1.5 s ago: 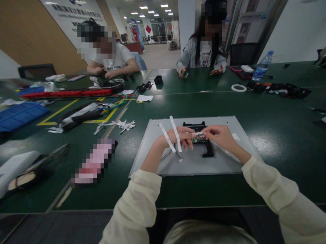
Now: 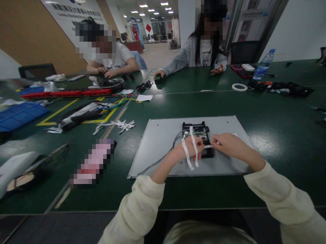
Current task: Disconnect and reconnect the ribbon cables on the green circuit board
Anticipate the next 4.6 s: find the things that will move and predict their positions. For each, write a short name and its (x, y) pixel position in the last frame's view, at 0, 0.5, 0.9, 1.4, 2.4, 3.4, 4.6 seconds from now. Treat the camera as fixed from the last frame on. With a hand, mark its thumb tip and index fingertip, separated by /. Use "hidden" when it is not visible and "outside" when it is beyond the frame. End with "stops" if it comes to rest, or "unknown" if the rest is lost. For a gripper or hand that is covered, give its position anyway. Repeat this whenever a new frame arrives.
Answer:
white tape strip: (195, 146) (200, 149) (196, 149) (201, 150) (196, 155) (195, 149) (205, 125)
white tape strip: (187, 154) (192, 159) (188, 157) (192, 161) (187, 159) (186, 156) (186, 150)
left hand: (205, 148)/(202, 152) (208, 149)/(203, 152) (207, 150)/(204, 154) (207, 152)/(204, 156) (201, 152)/(197, 153) (202, 152)/(200, 158) (191, 129)/(193, 129)
right hand: (212, 142)/(217, 146) (213, 142)/(217, 145) (214, 144)/(219, 147) (214, 146)/(218, 147) (220, 145)/(221, 145) (219, 143)/(222, 146) (216, 133)/(215, 136)

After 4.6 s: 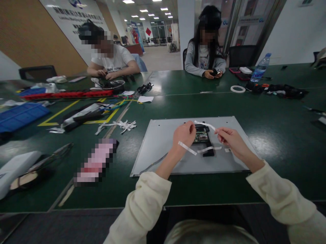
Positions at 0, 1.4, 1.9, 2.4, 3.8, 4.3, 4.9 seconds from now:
white tape strip: (187, 148) (187, 142) (187, 142) (186, 143) (189, 138) (200, 129) (177, 132)
left hand: (192, 128)/(194, 128) (198, 125)/(200, 124) (196, 127)/(200, 124) (195, 128)/(199, 123) (185, 124)/(187, 116) (175, 124)/(178, 125) (173, 141)/(176, 136)
right hand: (216, 131)/(215, 135) (212, 133)/(213, 138) (212, 134)/(215, 136) (216, 134)/(218, 137) (203, 150)/(199, 150) (209, 139)/(206, 137) (183, 140)/(180, 139)

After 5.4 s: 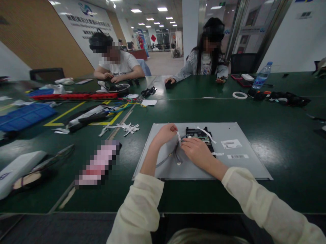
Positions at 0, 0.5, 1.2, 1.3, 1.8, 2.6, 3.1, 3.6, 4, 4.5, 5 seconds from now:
white tape strip: (179, 138) (179, 143) (178, 141) (178, 141) (179, 145) (179, 146) (179, 144) (180, 143) (180, 144) (180, 139) (180, 139)
left hand: (174, 134)/(178, 133) (176, 137)/(180, 136) (175, 138)/(180, 135) (175, 138)/(180, 135) (177, 135)/(180, 135) (178, 136)/(180, 135) (177, 134)/(180, 135) (177, 136)/(180, 134) (176, 132)/(179, 130) (171, 127)/(173, 124) (170, 125)/(172, 124)
right hand: (184, 149)/(180, 148) (183, 153)/(180, 152) (179, 156)/(178, 153) (179, 157)/(178, 154) (179, 159)/(181, 160) (180, 159)/(182, 159) (180, 160)/(181, 160) (179, 162)/(180, 162) (178, 166)/(181, 167) (179, 180)/(170, 168) (177, 176)/(168, 160)

